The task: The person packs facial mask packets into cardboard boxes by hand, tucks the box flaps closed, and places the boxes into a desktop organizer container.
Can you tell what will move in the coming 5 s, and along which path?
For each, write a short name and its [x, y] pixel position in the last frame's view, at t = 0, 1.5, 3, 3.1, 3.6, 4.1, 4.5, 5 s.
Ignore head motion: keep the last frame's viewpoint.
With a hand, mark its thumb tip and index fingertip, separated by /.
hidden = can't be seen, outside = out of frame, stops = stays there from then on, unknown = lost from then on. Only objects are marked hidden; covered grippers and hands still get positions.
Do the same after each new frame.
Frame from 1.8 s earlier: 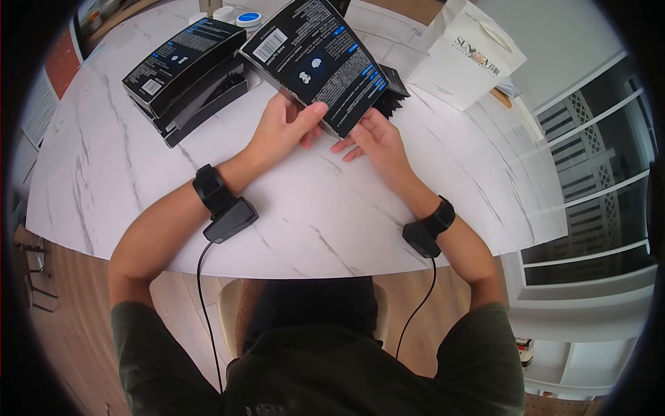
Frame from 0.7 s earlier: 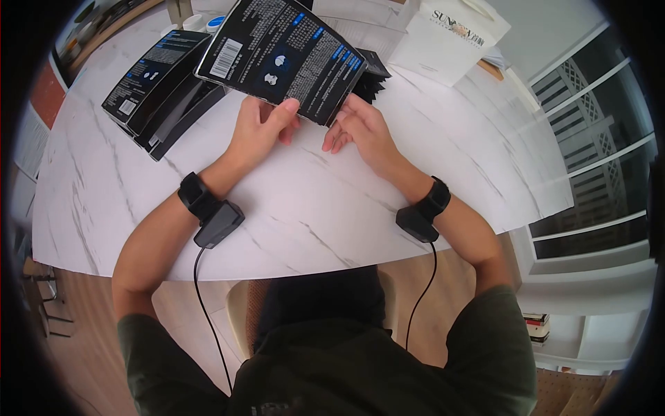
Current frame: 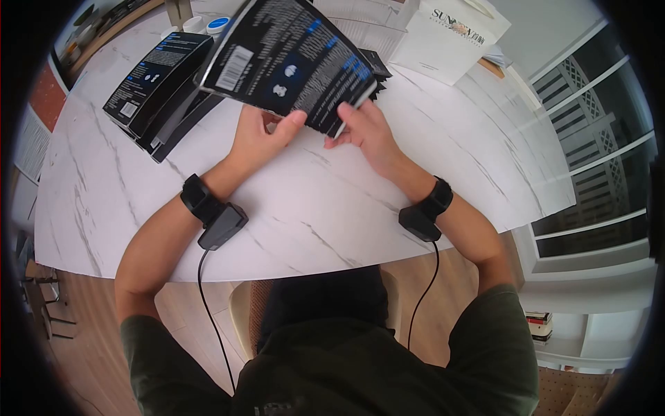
black cardboard mask box: [288, 62] [269, 60] [235, 51] [242, 51] [255, 52] [286, 77] [273, 93] [388, 70]
bunch of black facial mask packets: hidden hidden [364, 55] [370, 56] [335, 54] stops
left hand: [299, 109]/[294, 94] [290, 108]/[287, 97] [245, 78]/[287, 87] [245, 79]/[292, 89] [251, 87]/[306, 98] [312, 123]/[310, 128] [317, 126]/[312, 126] [285, 90]/[297, 82]
right hand: [346, 101]/[331, 94] [348, 92]/[339, 89] [386, 72]/[395, 59] [383, 76]/[395, 58] [391, 71]/[396, 63] [341, 88]/[351, 52] [326, 73]/[330, 31] [442, 53]/[445, 19]

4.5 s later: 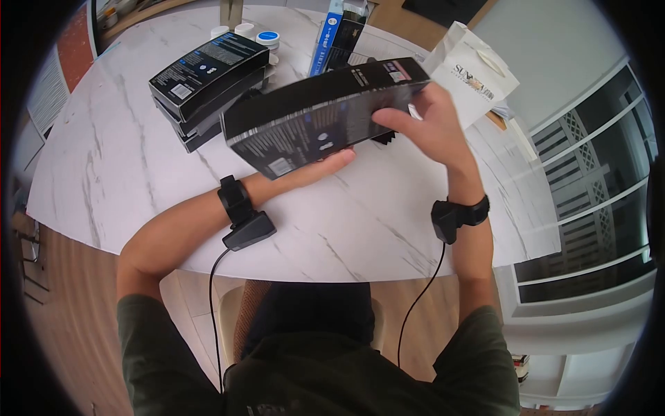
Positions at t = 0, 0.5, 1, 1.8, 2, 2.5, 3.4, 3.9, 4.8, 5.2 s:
black cardboard mask box: [324, 116] [425, 120] [380, 149] [368, 152] [368, 156] [369, 153] [374, 154] stops
bunch of black facial mask packets: [363, 90] [363, 90] [363, 90] [363, 90] [363, 90] [363, 90] [372, 89] [376, 89] [432, 66] [479, 80]
left hand: [353, 153]/[346, 152] [328, 115]/[338, 111] [357, 160]/[348, 94] [350, 177]/[354, 159] stops
right hand: [379, 112]/[385, 78] [467, 114]/[473, 87] [388, 147]/[392, 114] [446, 92]/[444, 83] [426, 102]/[434, 106] [396, 105]/[417, 124] [401, 104]/[421, 119] [407, 102]/[424, 114] [485, 65]/[480, 62] [545, 76]/[538, 69]

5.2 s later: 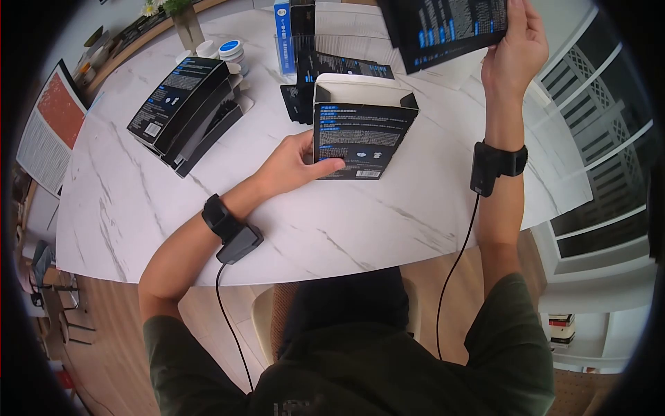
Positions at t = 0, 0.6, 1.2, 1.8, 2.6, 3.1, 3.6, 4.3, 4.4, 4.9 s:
bunch of black facial mask packets: [447, 23] [394, 46] [396, 52] [402, 48] [395, 57] [394, 53] [381, 53] [380, 58] [379, 59] [396, 57]
right hand: outside outside [468, 5]/outside [468, 7]/outside [469, 13]/outside outside outside [453, 9]/outside [446, 15]/outside [466, 11]/[463, 3]

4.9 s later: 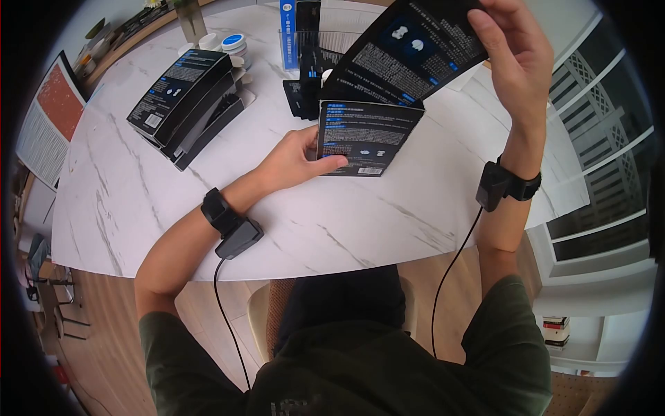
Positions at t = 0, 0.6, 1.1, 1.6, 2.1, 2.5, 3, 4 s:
bunch of black facial mask packets: hidden hidden [353, 63] [353, 63] [358, 62] [386, 43] [441, 24] [407, 67]
right hand: [476, 12]/[473, 5] [467, 11]/outside [416, 49]/[400, 39] [380, 57]/[394, 56] [385, 76]/[401, 64] [419, 33]/[418, 33] outside [445, 4]/outside

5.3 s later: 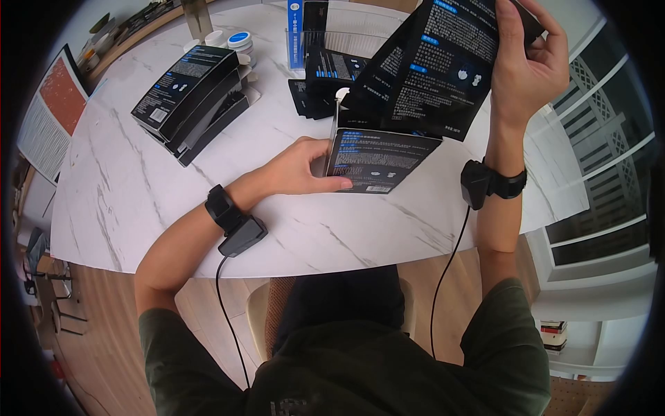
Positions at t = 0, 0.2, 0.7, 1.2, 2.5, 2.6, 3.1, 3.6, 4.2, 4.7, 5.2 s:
black cardboard mask box: [380, 157] [381, 161] [380, 155] [381, 150] [381, 153] [382, 152] [382, 150] [382, 148] [381, 145] stops
bunch of black facial mask packets: [442, 69] [434, 71] [427, 66] [434, 63] [430, 62] [427, 60] [424, 59] [385, 63] [392, 77] [379, 104] hidden
right hand: [509, 3]/outside [506, 5]/outside [501, 7]/outside [499, 3]/outside [506, 7]/outside [503, 11]/outside [508, 20]/[538, 22] [434, 32]/[441, 8] [433, 58]/[426, 40] [406, 105]/[408, 98] [395, 100]/[388, 64]

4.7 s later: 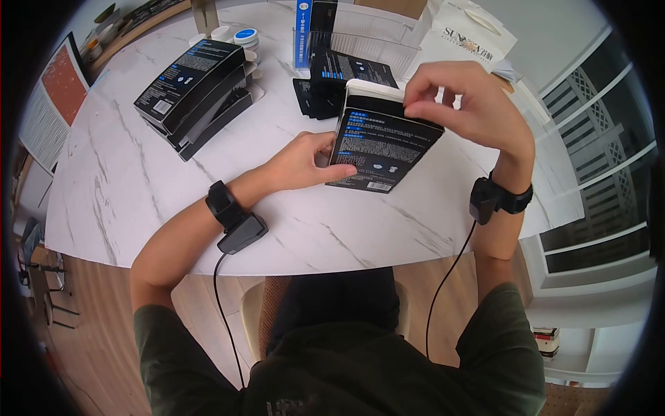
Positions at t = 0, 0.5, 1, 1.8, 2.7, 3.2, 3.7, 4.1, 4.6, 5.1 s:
black cardboard mask box: [383, 144] [384, 144] [386, 144] [377, 144] [375, 145] [375, 138] [377, 133] [376, 136] [379, 136] [410, 87]
left hand: [352, 173]/[348, 156] [352, 173]/[349, 155] [352, 174]/[350, 155] [352, 171]/[349, 153] [351, 170]/[350, 151] [351, 161]/[352, 143] [351, 156]/[354, 140] [350, 162]/[354, 143] [352, 167]/[356, 136] [350, 164]/[352, 144]
right hand: [413, 109]/[416, 102] [402, 104]/[397, 68] [410, 109]/[397, 67] [384, 106]/[354, 83] [381, 137]/[338, 82] [400, 137]/[366, 68] [423, 130]/[391, 66] [423, 134]/[392, 97] [423, 150]/[387, 72] [452, 65]/[436, 30]

